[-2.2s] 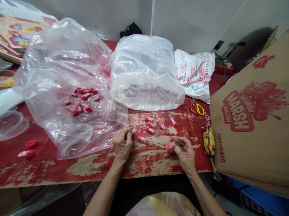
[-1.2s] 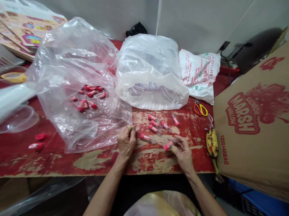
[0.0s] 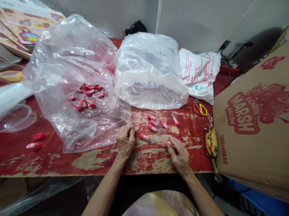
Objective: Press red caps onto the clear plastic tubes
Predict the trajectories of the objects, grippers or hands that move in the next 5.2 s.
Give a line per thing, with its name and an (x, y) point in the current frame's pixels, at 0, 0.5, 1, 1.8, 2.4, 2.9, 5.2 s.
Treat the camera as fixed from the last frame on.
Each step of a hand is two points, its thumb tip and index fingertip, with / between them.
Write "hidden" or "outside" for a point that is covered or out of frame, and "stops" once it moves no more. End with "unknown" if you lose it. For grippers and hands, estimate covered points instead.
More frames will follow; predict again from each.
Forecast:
right hand: (169, 148)/(167, 139) (176, 141)/(177, 133) (176, 140)/(177, 133) (177, 140)/(179, 133) (175, 144)/(176, 137) (175, 143)/(174, 136) unknown

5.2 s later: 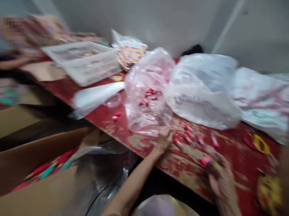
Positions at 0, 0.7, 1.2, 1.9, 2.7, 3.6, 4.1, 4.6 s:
clear tube with red cap: hidden (219, 156) (217, 155) (217, 154) (218, 151) (219, 134) (222, 130) (222, 130)
clear tube with red cap: (200, 140) (200, 140) (200, 140) (200, 140) (200, 140) (200, 140) (202, 140) (213, 157)

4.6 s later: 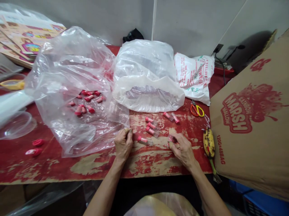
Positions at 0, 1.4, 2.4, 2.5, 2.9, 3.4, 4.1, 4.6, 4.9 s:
clear tube with red cap: (172, 139) (168, 139) (172, 139) (170, 140) (168, 140) (171, 137) (168, 139) (169, 136) (169, 120)
right hand: (172, 142)/(170, 136) (169, 142)/(167, 133) (174, 140)/(176, 130) (173, 140)/(175, 130) (167, 143)/(166, 134) (172, 138)/(174, 129) (170, 142)/(169, 135) (170, 139)/(169, 132) (171, 125)/(169, 120)

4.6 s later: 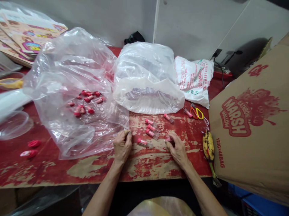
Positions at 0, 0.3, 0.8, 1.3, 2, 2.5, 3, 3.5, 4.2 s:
clear tube with red cap: (169, 139) (168, 123) (163, 123) stops
clear tube with red cap: (144, 142) (144, 142) (142, 143) (168, 146) (170, 143) (170, 141) stops
right hand: (169, 142)/(169, 135) (170, 128)/(169, 123) (147, 148)/(144, 141) (171, 146)/(172, 140) (170, 147)/(168, 138) (169, 144)/(169, 136) (174, 140)/(174, 134) (171, 144)/(170, 136) (174, 140)/(176, 132)

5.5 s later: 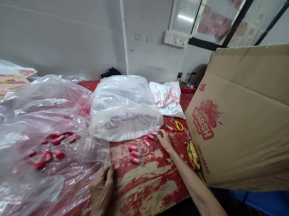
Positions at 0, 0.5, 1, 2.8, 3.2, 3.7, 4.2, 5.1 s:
clear tube with red cap: (169, 128) (169, 127) (164, 141) hidden (157, 134) stops
clear tube with red cap: (136, 161) (136, 161) (136, 161) (136, 161) (134, 161) (145, 169) (146, 170) (153, 157)
right hand: (159, 134)/(157, 132) (165, 126)/(163, 125) (166, 135)/(164, 133) (148, 153)/(146, 150) (140, 166)/(136, 161) (150, 170)/(146, 166) (152, 171)/(146, 165) (155, 157)/(155, 151)

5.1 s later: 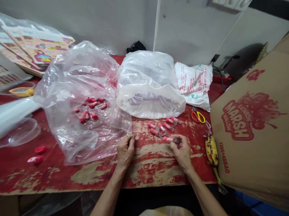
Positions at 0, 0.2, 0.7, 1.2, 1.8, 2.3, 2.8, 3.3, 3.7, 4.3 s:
clear tube with red cap: (170, 139) (177, 126) (172, 126) stops
clear tube with red cap: (155, 132) (155, 132) (155, 132) (161, 147) (160, 145) (160, 144) (162, 136) stops
clear tube with red cap: (152, 126) (152, 126) (152, 126) (152, 126) (152, 126) (152, 126) (152, 126) (148, 129) (155, 149) (152, 148)
right hand: (173, 141)/(173, 135) (178, 128)/(178, 125) (160, 137)/(158, 133) (165, 146)/(162, 140) (162, 147)/(161, 140) (161, 146)/(161, 139) (165, 140)/(163, 136) (151, 130)/(149, 129) (157, 150)/(155, 146) (153, 151)/(151, 142)

